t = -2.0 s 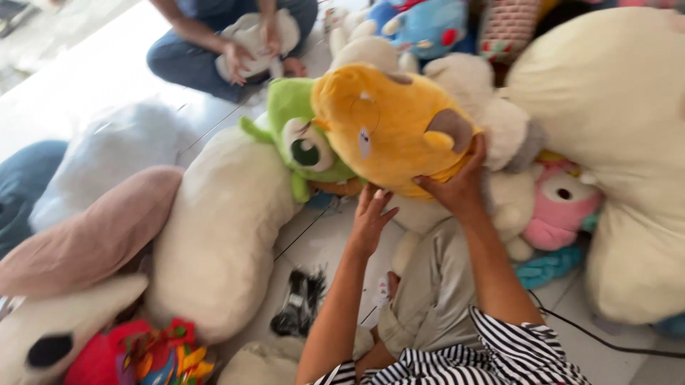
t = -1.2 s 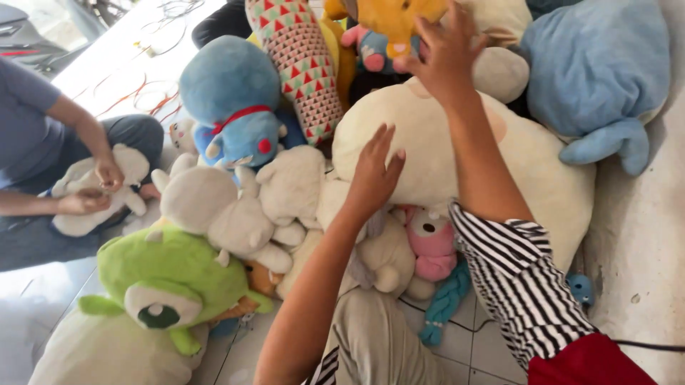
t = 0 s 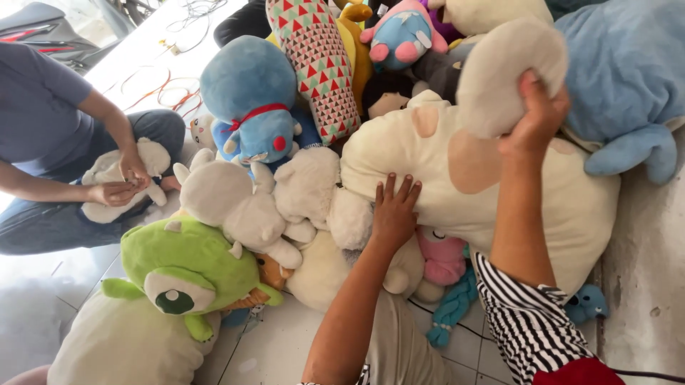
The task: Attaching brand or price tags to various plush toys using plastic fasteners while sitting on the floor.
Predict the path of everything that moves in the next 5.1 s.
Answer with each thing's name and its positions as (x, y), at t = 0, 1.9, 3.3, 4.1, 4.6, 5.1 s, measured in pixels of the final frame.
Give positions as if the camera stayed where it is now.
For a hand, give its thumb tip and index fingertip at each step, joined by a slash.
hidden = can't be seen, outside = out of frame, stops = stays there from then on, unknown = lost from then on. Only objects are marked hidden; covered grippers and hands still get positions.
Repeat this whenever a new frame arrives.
dark grey and cream monkey plush: (455, 71) hidden (226, 380) (177, 350) (169, 357) (196, 341)
left hand: (414, 214)/(418, 183) (354, 279)/(351, 262) outside outside/(160, 369) (152, 380)/(167, 367) (180, 375)/(167, 363)

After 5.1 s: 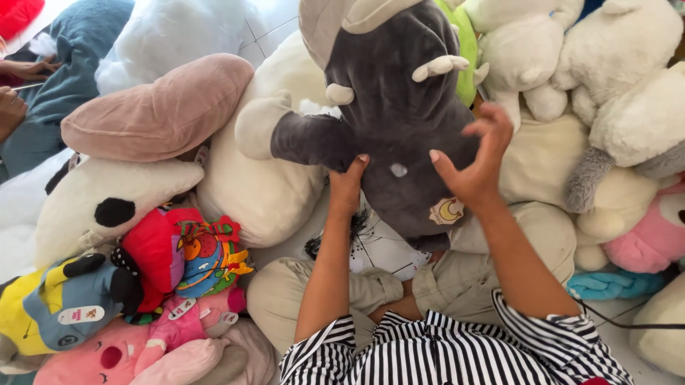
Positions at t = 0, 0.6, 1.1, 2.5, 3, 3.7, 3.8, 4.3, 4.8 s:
dark grey and cream monkey plush: (398, 137) (496, 124) (483, 156) (485, 168) (475, 133) (474, 169) (475, 173) (475, 189) (475, 189)
left hand: (366, 155)/(348, 138) (408, 137)/(400, 104) (420, 252)/(400, 217) (427, 272)/(414, 229) (364, 171)/(364, 147) (398, 233)/(386, 204) (399, 233)/(386, 205) (410, 254)/(398, 229) (332, 236)/(319, 222)
right hand: (429, 158)/(458, 132) (526, 133)/(565, 122) (509, 174)/(533, 163) (413, 204)/(419, 200) (414, 193)/(429, 154) (456, 212)/(457, 199) (517, 180)/(487, 194) (423, 241)/(431, 246) (428, 245)/(431, 251)

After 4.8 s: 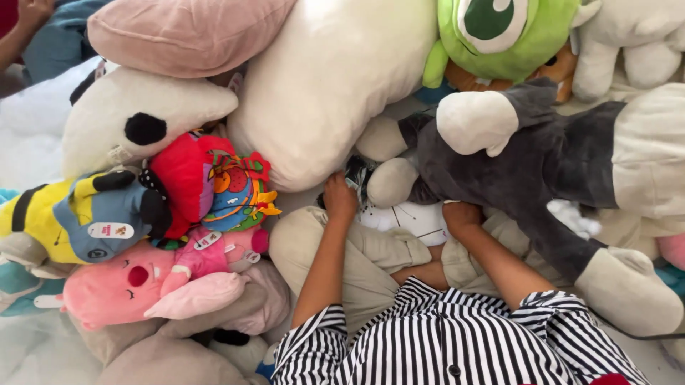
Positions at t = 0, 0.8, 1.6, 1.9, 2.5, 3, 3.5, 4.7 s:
small white paper tag: hidden (434, 229) (441, 217) (443, 217) (441, 219) (439, 222) (432, 232) (432, 216)
left hand: (356, 190)/(343, 174) (347, 196)/(339, 177) (384, 204)/(386, 204) (387, 206)/(388, 205) (366, 203)/(363, 205) (372, 200)/(371, 202) (422, 238)/(421, 237) (430, 237)/(424, 219)
right hand: (453, 213)/(455, 220) (429, 225)/(422, 221) (436, 215)/(432, 209) (437, 216)/(434, 211) (436, 219)/(431, 216) (434, 220)/(429, 217) (428, 222)/(423, 225) (438, 204)/(434, 197)

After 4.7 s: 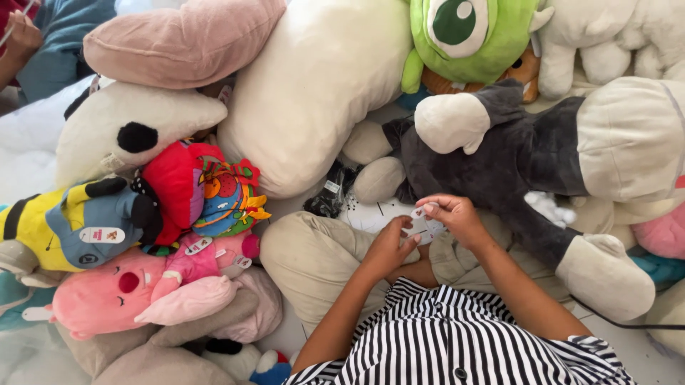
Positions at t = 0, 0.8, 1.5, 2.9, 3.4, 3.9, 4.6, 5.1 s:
small white paper tag: (418, 217) (413, 219) (437, 228) (440, 226) (437, 225) (432, 232) (433, 228) (433, 224)
left hand: (417, 237)/(411, 220) (413, 220)/(418, 213) (440, 213)/(437, 217) (436, 213)/(437, 221) stops
right hand: (423, 205)/(419, 199) (457, 215)/(449, 202) (454, 219)/(447, 212) (452, 218)/(449, 213) (452, 219)/(449, 217) (447, 221)/(439, 213) stops

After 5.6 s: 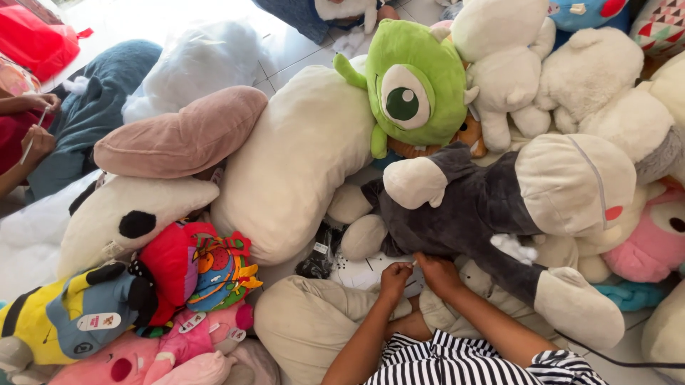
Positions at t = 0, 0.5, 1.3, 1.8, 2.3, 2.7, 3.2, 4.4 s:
small white paper tag: (413, 278) (404, 279) (388, 280) (395, 270) (395, 264) (403, 262) (406, 270) (410, 278)
thin black plastic fastener: hidden hidden (402, 284) (403, 284) (404, 265) (410, 257) (411, 261) hidden
left hand: (410, 265)/(412, 265) (392, 260)/(394, 260) (395, 270)/(397, 271) (388, 267)/(399, 273) (391, 260)/(393, 258) (398, 258)/(398, 258) (406, 264)/(405, 260) (405, 269)/(404, 268)
right hand: (422, 266)/(418, 259) (424, 267)/(421, 262) (403, 269)/(400, 269) (406, 269)/(403, 269) (407, 263)/(405, 261) (412, 257)/(410, 254) (411, 260)/(409, 256) (411, 266)/(411, 266)

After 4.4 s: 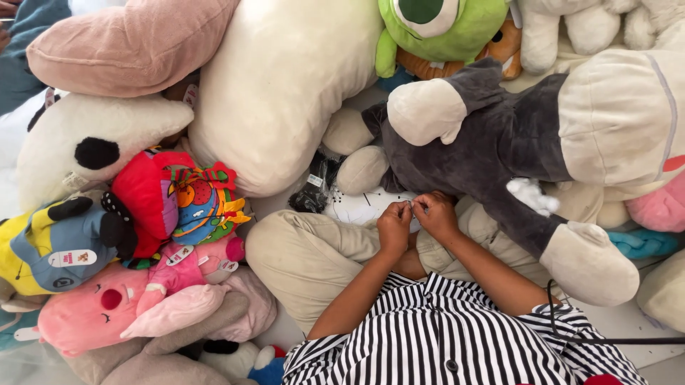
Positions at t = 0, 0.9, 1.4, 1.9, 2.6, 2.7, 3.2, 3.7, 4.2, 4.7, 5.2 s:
left hand: (408, 206)/(407, 205) (407, 203)/(405, 202) (408, 205)/(405, 205) (409, 208)/(407, 210) (406, 203)/(402, 192) (408, 204)/(405, 193) (400, 196)/(402, 195) (396, 196)/(397, 194) (400, 196)/(400, 194) stops
right hand: (414, 203)/(415, 203) (414, 201)/(415, 202) (414, 201)/(416, 203) (414, 202)/(415, 204) (413, 199)/(412, 193) (413, 200)/(413, 192) (413, 201)/(409, 196) (419, 196)/(415, 191) stops

